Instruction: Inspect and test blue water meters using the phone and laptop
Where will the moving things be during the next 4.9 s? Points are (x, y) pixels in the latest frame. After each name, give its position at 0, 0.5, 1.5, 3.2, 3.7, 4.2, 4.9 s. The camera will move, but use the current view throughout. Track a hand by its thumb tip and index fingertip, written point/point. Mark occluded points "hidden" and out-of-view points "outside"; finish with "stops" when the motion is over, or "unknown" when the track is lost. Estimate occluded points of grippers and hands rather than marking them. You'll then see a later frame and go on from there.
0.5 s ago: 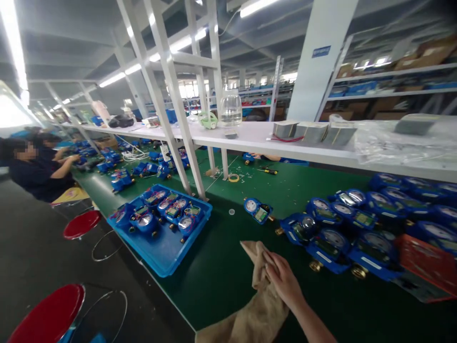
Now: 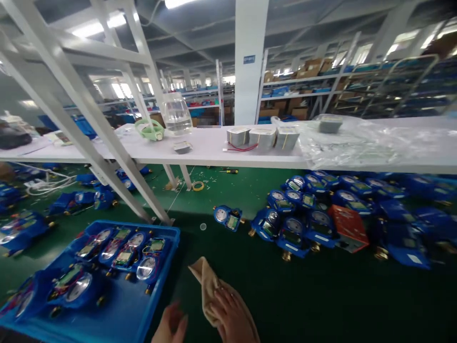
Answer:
tan cloth: (218, 295) (265, 283) hidden (225, 230) (238, 248) (255, 273) (252, 283)
blue water meter: (228, 217) (229, 219) hidden hidden hidden (204, 242) (194, 221)
left hand: (191, 296)/(182, 290) (221, 219)/(226, 225) unknown
right hand: (223, 329)/(212, 307) (257, 291)/(252, 278) unknown

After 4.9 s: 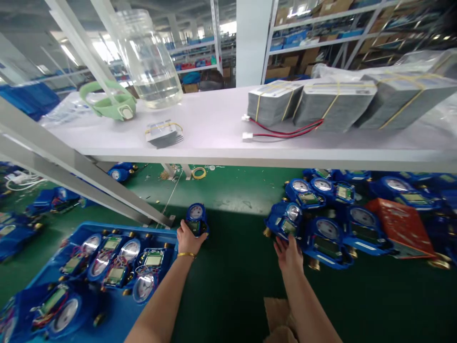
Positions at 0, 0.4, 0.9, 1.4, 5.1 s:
tan cloth: (280, 322) (280, 322) (280, 322) (280, 322) outside
blue water meter: (196, 220) (190, 203) (183, 201) (181, 195) (184, 197)
blue water meter: (284, 220) (274, 210) (223, 208) (207, 196) (207, 196)
left hand: (205, 234)/(182, 221) (196, 215)/(176, 204) (186, 210)/(167, 202) (186, 202)/(166, 194) (346, 229)/(338, 231)
right hand: (287, 235)/(291, 238) (270, 217)/(281, 219) (219, 216)/(230, 213) (228, 220)/(232, 218) outside

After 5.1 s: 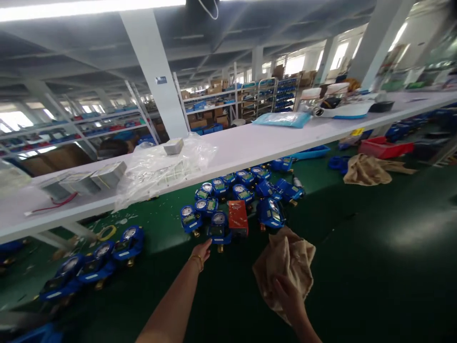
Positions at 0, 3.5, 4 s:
tan cloth: (284, 270) (251, 254) (251, 254)
blue water meter: (218, 229) (218, 229) (157, 235)
blue water meter: (190, 220) (182, 230) hidden
right hand: (274, 278)/(273, 274) (184, 233)/(196, 231) unknown

